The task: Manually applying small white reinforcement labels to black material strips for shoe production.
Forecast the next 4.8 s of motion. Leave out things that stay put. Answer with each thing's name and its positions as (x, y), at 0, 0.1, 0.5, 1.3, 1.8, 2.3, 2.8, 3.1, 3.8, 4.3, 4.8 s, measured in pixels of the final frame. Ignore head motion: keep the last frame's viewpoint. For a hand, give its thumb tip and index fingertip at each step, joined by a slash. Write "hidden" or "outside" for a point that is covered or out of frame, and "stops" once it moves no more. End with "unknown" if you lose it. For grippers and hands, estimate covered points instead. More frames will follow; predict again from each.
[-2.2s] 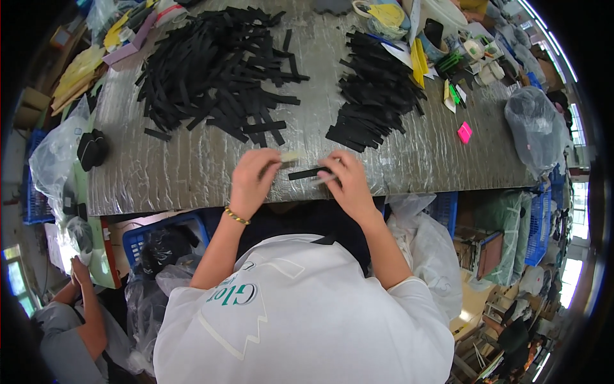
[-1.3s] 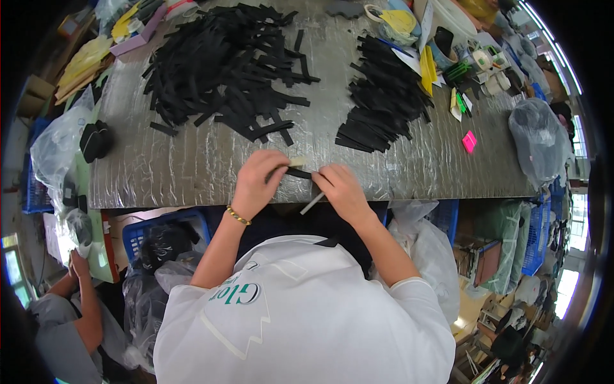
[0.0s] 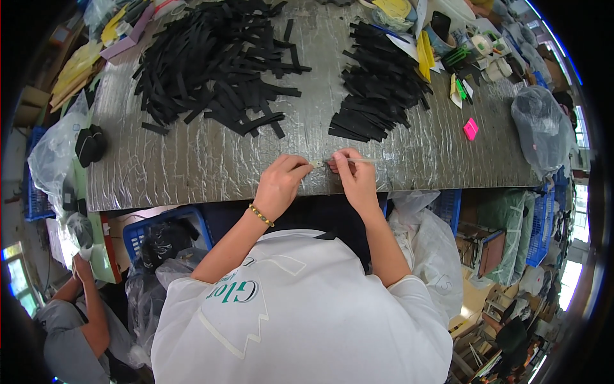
pale yellow flat template strip: (314, 164) (313, 164) (313, 165) (310, 166) (308, 165) (284, 148) (246, 132) (291, 155) (315, 165) stops
thin silver marking pen: (353, 160) (353, 160) (347, 163) (343, 166) (324, 166) (323, 168) (290, 145) (308, 174) (330, 175) (345, 161) (349, 165)
black material strip: (325, 165) (325, 165) (323, 166) (326, 170) (312, 169) (298, 164) (338, 134) stops
black material strip: (276, 127) (276, 127) (276, 127) (276, 127) (276, 127) (276, 127) (281, 129) (291, 148) (326, 168) stops
left hand: (299, 177)/(310, 169) (299, 177)/(309, 169) (300, 177)/(315, 168) (297, 172)/(314, 151) (299, 171)/(311, 147) (274, 158)/(273, 150) (238, 148)/(234, 140) (278, 163)/(277, 155) (299, 180)/(307, 173) (299, 180)/(314, 172) (299, 181)/(316, 172)
right hand: (335, 156)/(331, 159) (336, 155)/(331, 159) (328, 161)/(329, 163) (322, 165)/(322, 164) (316, 167)/(314, 159) (316, 169)/(314, 153) (285, 142)/(292, 134) (309, 163)/(314, 158) (322, 171)/(329, 166) (339, 158)/(341, 156) (332, 163)/(332, 165)

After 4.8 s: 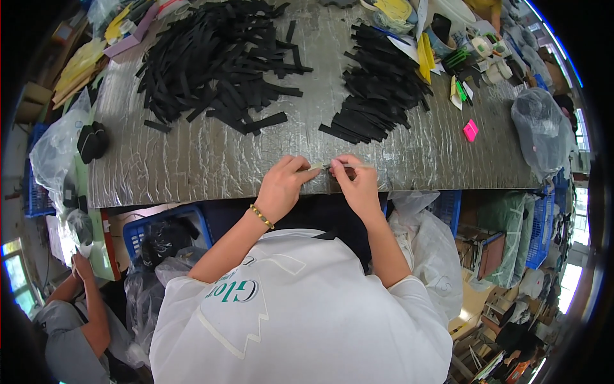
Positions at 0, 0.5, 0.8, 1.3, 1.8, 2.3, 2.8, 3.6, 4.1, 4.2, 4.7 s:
pale yellow flat template strip: (317, 167) (316, 167) (317, 167) (313, 164) (308, 160) (254, 134) (267, 143) (307, 168) stops
thin silver marking pen: (349, 165) (349, 166) (348, 170) (332, 169) (325, 161) (325, 139) (299, 164) (322, 179) stops
black material strip: (327, 168) (327, 168) (327, 171) (317, 170) (308, 169) (336, 129) stops
black material strip: (267, 121) (267, 121) (267, 121) (267, 121) (267, 121) (267, 121) (280, 150) (309, 164) (311, 165) (314, 165) (317, 165)
left hand: (299, 180)/(317, 172) (300, 180)/(317, 172) (300, 179)/(317, 169) (302, 174)/(313, 150) (293, 169)/(296, 158) (244, 151)/(241, 143) (258, 158)/(256, 150) (294, 176)/(298, 168) (291, 176)/(297, 169) (292, 176)/(299, 169) (292, 178)/(304, 167)
right hand: (333, 163)/(332, 165) (334, 163)/(333, 163) (331, 169)/(331, 168) (318, 168)/(318, 167) (322, 168)/(320, 154) (321, 138)/(322, 128) (301, 153)/(300, 147) (314, 176)/(318, 162) (315, 173)/(323, 163) (316, 172)/(322, 163) (321, 169)/(324, 166)

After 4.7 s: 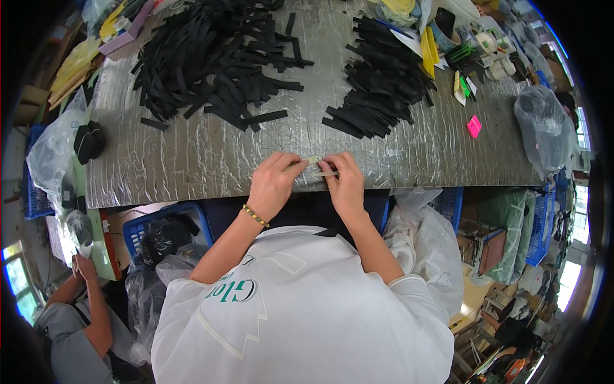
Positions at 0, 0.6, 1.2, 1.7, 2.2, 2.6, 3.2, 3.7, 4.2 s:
pale yellow flat template strip: (310, 160) (310, 159) (310, 158) (310, 159) (307, 159) (304, 159) (242, 128) (264, 133) (303, 156)
thin silver marking pen: (327, 174) (356, 149) (348, 156) (342, 160) (323, 160) (318, 160) (331, 139) (298, 162) (323, 165)
black material strip: (319, 161) (318, 160) (320, 159) (318, 163) (312, 163) (308, 163) (334, 129) stops
black material strip: (268, 117) (268, 117) (268, 117) (268, 117) (268, 117) (268, 117) (268, 117) (277, 143) (314, 156)
left hand: (293, 174)/(306, 163) (295, 174)/(312, 162) (296, 174)/(313, 161) (296, 172)/(311, 156) (298, 167)/(304, 137) (297, 166)/(300, 149) (236, 144)/(231, 136) (255, 148)/(253, 139) (291, 166)/(293, 159)
right hand: (322, 165)/(326, 161) (344, 144)/(341, 143) (327, 155)/(327, 156) (324, 161)/(324, 161) (310, 161)/(310, 159) (323, 161)/(318, 152) (328, 138)/(330, 124) (301, 152)/(298, 140) (314, 163)/(318, 152)

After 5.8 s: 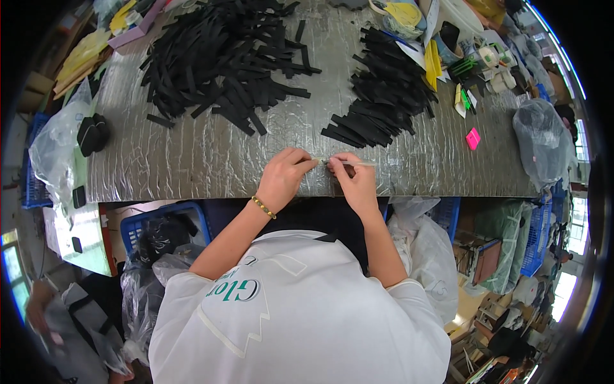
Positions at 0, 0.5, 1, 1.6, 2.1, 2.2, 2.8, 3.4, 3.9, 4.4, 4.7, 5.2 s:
pale yellow flat template strip: (316, 160) (317, 161) (311, 161) (314, 159) (277, 137) (268, 137) (253, 134) (204, 138) (259, 131) (298, 155) (314, 164) (321, 165)
thin silver marking pen: (351, 163) (350, 160) (338, 162) (324, 160) (319, 156) (328, 154) (368, 91) (245, 132) (318, 139) (323, 189) (331, 176) (335, 176)
black material strip: (325, 163) (325, 162) (322, 164) (318, 160) (304, 158) (314, 149) hidden hidden hidden hidden hidden hidden
stack of black strips: (386, 87) (386, 87) (386, 87) (386, 87) (386, 87) (386, 87) (395, 69) (396, 74) stops
small bunch of black strips: hidden hidden hidden hidden hidden (242, 108) (242, 108) (250, 105) (284, 111) stops
black material strip: hidden hidden hidden hidden hidden hidden hidden hidden (283, 143) (302, 165) (324, 167) (330, 167)
left hand: (303, 172)/(315, 163) (304, 171)/(316, 163) (302, 166)/(315, 146) (303, 164)/(312, 147) (268, 151)/(266, 143) (259, 150)/(256, 143) (245, 147)/(242, 140) (205, 153)/(201, 146) (252, 149)/(248, 141) (283, 162)/(283, 154) (303, 173)/(305, 168) (302, 179)/(314, 169)
right hand: (333, 160)/(330, 162) (330, 159)/(331, 159) (318, 162)/(317, 162) (325, 163)/(326, 156) (318, 163)/(321, 154) (326, 157)/(329, 150) (372, 97)/(376, 89) (248, 126)/(233, 109) (319, 137)/(315, 130) (330, 171)/(325, 163) (326, 175)/(329, 164) (329, 172)/(334, 169)

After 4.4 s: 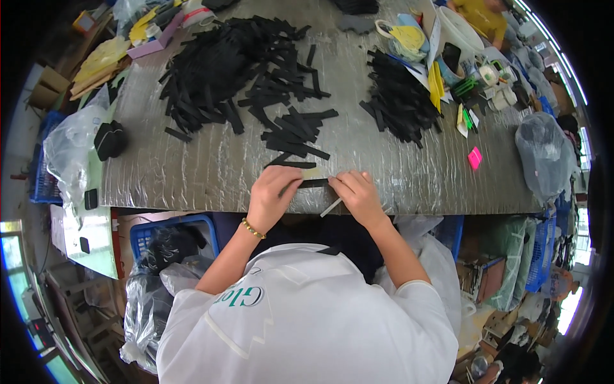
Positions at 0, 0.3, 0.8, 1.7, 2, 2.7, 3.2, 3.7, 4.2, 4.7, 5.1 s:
pale yellow flat template strip: (308, 174) (323, 183) (330, 184) (333, 184) (333, 185) (332, 186) (324, 184) (331, 184) (288, 161) (305, 173) (325, 183)
thin silver marking pen: (331, 207) (338, 195) (343, 195) (357, 182) (368, 185) (362, 188) (350, 186) (340, 186) (357, 196) (326, 201) (340, 197)
black material strip: (312, 183) (332, 186) (338, 186) (342, 186) (341, 186) (340, 187) (334, 187) (334, 187) (344, 171) (375, 122) (375, 122)
black material strip: (296, 164) (296, 164) (296, 164) (296, 164) (296, 164) (296, 164) (296, 164) (296, 164) (296, 164) (313, 178) (336, 186)
left hand: (294, 180)/(294, 172) (312, 191)/(315, 186) (311, 197)/(323, 187) (316, 196)/(330, 188) (315, 197)/(329, 189) (316, 195)/(330, 187) (319, 188)/(330, 169) (319, 189)/(325, 179) (279, 173)/(279, 166) (291, 180)/(293, 173) (310, 189)/(314, 183)
right hand: (338, 190)/(333, 182) (334, 194)/(338, 184) (337, 192)/(342, 188) (373, 172)/(353, 179) (351, 180)/(345, 184) (346, 185)/(345, 183) (331, 185)/(331, 184) (341, 190)/(340, 180) (358, 188)/(361, 176) (324, 194)/(321, 180) (333, 191)/(340, 185)

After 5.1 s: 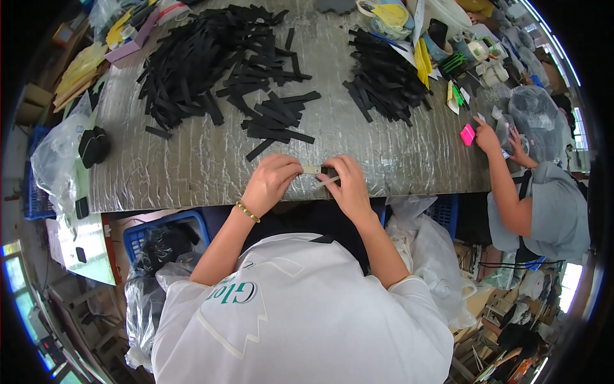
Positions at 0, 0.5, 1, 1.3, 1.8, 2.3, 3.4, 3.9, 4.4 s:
pale yellow flat template strip: (310, 169) (315, 168) (317, 168) (316, 168) (316, 168) hidden (272, 141) (314, 170) (321, 171)
thin silver marking pen: (327, 181) (333, 180) (355, 169) (350, 170) (348, 171) (334, 168) (334, 146) (335, 173) (336, 177)
black material strip: (321, 171) (324, 170) (326, 171) (324, 170) (324, 172) (321, 173) (353, 113) stops
black material strip: (297, 136) (297, 136) (297, 136) (297, 136) (297, 136) (297, 136) (297, 136) (321, 174) (332, 171)
left hand: (295, 176)/(298, 170) (298, 180)/(308, 171) (299, 182)/(315, 172) (300, 181)/(315, 171) (300, 179)/(315, 167) (301, 173)/(314, 154) (260, 156)/(259, 149) (299, 175)/(300, 169) (302, 184)/(312, 174)
right hand: (320, 176)/(326, 170) (323, 175)/(330, 170) (340, 164)/(335, 166) (331, 168)/(331, 167) (328, 170)/(328, 170) (316, 168)/(315, 164) (332, 147)/(336, 134) (329, 177)/(331, 170) (332, 177)/(339, 170)

